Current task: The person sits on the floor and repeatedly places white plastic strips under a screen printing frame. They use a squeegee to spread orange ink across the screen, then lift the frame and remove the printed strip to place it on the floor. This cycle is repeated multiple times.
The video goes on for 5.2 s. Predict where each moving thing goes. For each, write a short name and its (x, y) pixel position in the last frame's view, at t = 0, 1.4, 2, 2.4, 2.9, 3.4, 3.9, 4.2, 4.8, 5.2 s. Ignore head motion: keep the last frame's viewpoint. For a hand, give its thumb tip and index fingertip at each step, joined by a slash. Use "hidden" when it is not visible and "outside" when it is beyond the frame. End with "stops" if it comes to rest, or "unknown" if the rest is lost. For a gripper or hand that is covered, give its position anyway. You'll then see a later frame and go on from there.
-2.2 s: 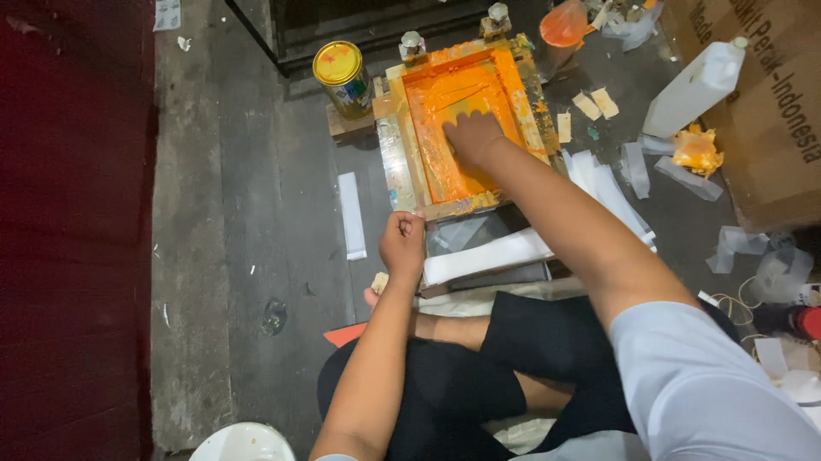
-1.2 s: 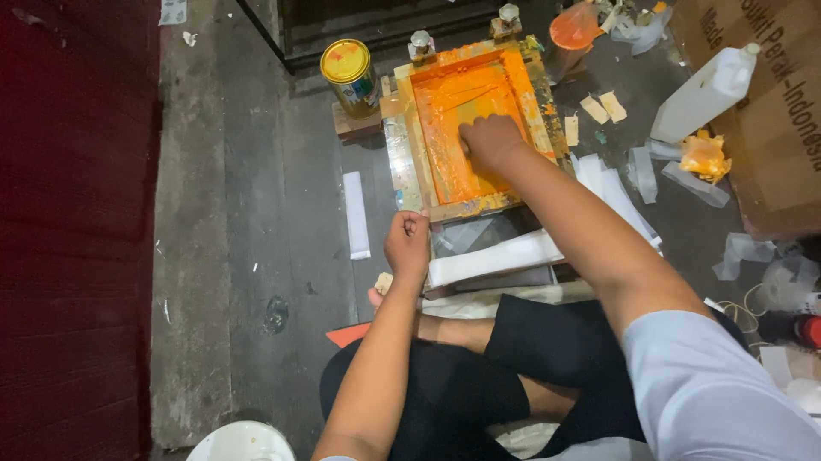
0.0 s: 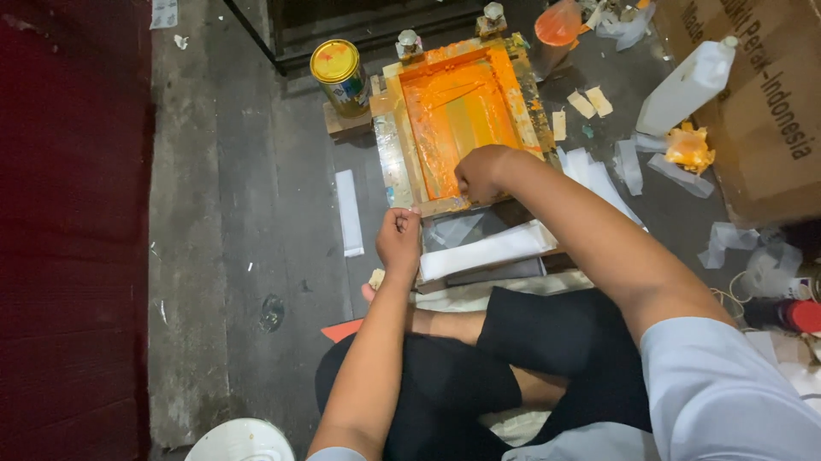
wooden squeegee: (482, 187) (476, 134) (475, 140) (485, 186) (475, 165) (464, 123) (484, 181) (466, 120) (491, 185) (552, 163)
left hand: (415, 212)/(413, 219) (416, 214)/(412, 218) (417, 213)/(413, 218) (414, 214)/(412, 219) (415, 214)/(412, 217) (416, 212)/(415, 216) (415, 212)/(412, 217) (414, 211)/(411, 216) (414, 212)/(412, 217) (422, 228)/(416, 224)
right hand: (476, 195)/(471, 193) (461, 150)/(463, 141) (462, 155)/(457, 144) (477, 193)/(466, 187) (465, 169)/(463, 167) (448, 134)/(450, 125) (479, 191)/(474, 192) (456, 132)/(451, 123) (488, 198)/(471, 182) (555, 180)/(532, 159)

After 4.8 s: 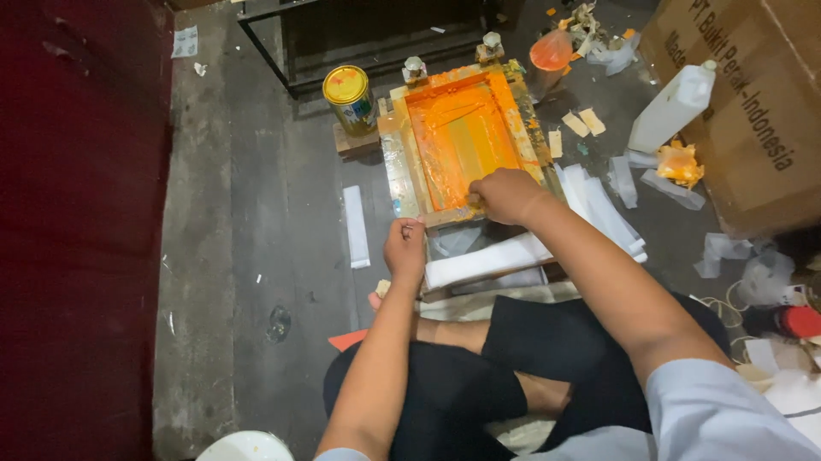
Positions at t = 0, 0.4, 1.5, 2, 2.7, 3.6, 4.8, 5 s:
wooden squeegee: (493, 196) (555, 176) (555, 172) (566, 147) (578, 115) (581, 110) (555, 171) (567, 172)
wooden screen printing frame with orange ink: (466, 141) (466, 141) (467, 143) (472, 130) (474, 115) (476, 110) (469, 144) (473, 140)
translucent plastic strip: hidden hidden hidden (494, 200) (494, 200) (482, 189) (491, 225) (472, 207)
left hand: (420, 222)/(417, 227) (427, 236)/(422, 234) (432, 249)/(422, 237) (430, 251)/(420, 237) (493, 242)/(494, 223) (464, 240)/(477, 220) (436, 250)/(432, 244) (437, 248)/(428, 244)
right hand: (491, 208)/(474, 194) (554, 191)/(531, 172) (521, 206)/(516, 177) (527, 187)/(526, 167) (527, 158)/(524, 133) (530, 153)/(538, 123) (521, 208)/(506, 178) (493, 228)/(494, 187)

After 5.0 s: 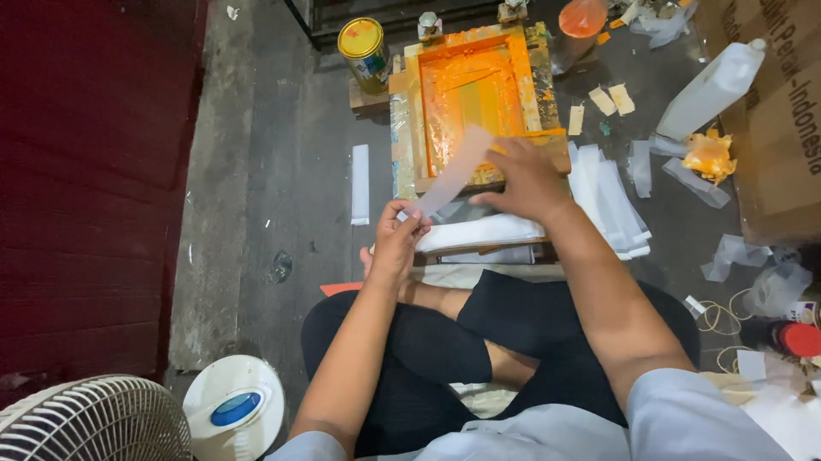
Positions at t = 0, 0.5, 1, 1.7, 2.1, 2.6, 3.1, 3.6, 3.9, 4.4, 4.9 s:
translucent plastic strip: (454, 175) (465, 171) (472, 174) (473, 183) (472, 192) (486, 185) (480, 172) (461, 168) (477, 170) (489, 176) (481, 178)
left hand: (419, 212)/(411, 207) (436, 217)/(429, 207) (440, 221)/(433, 210) (428, 221)/(419, 214) (425, 223)/(426, 212) (426, 227)/(437, 211) (435, 222)/(431, 209) (438, 220)/(431, 209) (449, 228)/(442, 219) (452, 227)/(445, 220) (433, 222)/(428, 215)
right hand: (478, 200)/(486, 157) (447, 190)/(445, 191) (483, 159)/(486, 167) (520, 154)/(516, 147) (532, 151)/(525, 146) (540, 155)/(535, 139) (515, 140)/(516, 130) (451, 197)/(452, 184) (486, 166)/(491, 156) (525, 135)/(528, 129) (525, 140)/(524, 131)

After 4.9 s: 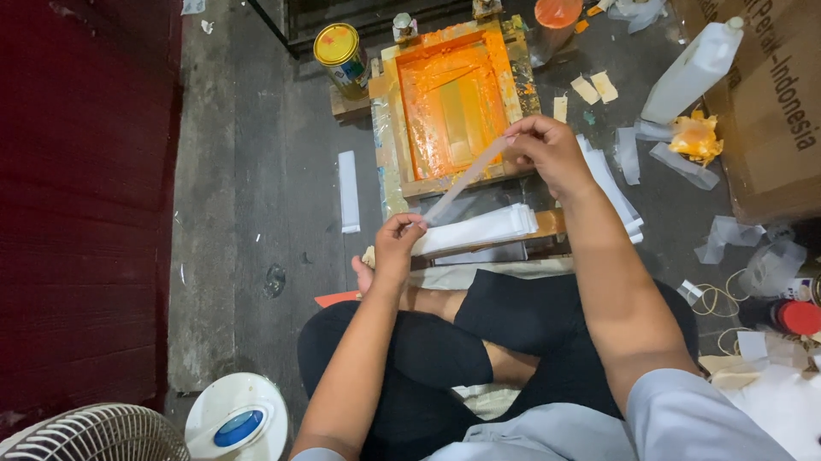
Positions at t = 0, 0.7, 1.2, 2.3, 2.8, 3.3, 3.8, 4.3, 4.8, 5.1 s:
translucent plastic strip: (467, 179) (464, 179) (429, 192) (358, 183) (359, 188) (358, 191) (350, 188) stops
left hand: (423, 227)/(418, 220) (420, 223)/(416, 213) (379, 235)/(370, 220) (349, 236)/(344, 223) (340, 230)/(342, 214) (344, 225)/(340, 214) (330, 208)/(327, 199) (418, 246)/(415, 230) (436, 253)/(432, 230) (434, 258)/(429, 225)
right hand: (507, 138)/(506, 129) (517, 155)/(511, 139) (472, 170)/(467, 159) (341, 142)/(328, 143) (345, 153)/(332, 151) (337, 173)/(325, 151) (345, 197)/(333, 175) (537, 185)/(538, 161) (508, 237)/(500, 216) (507, 243)/(496, 211)

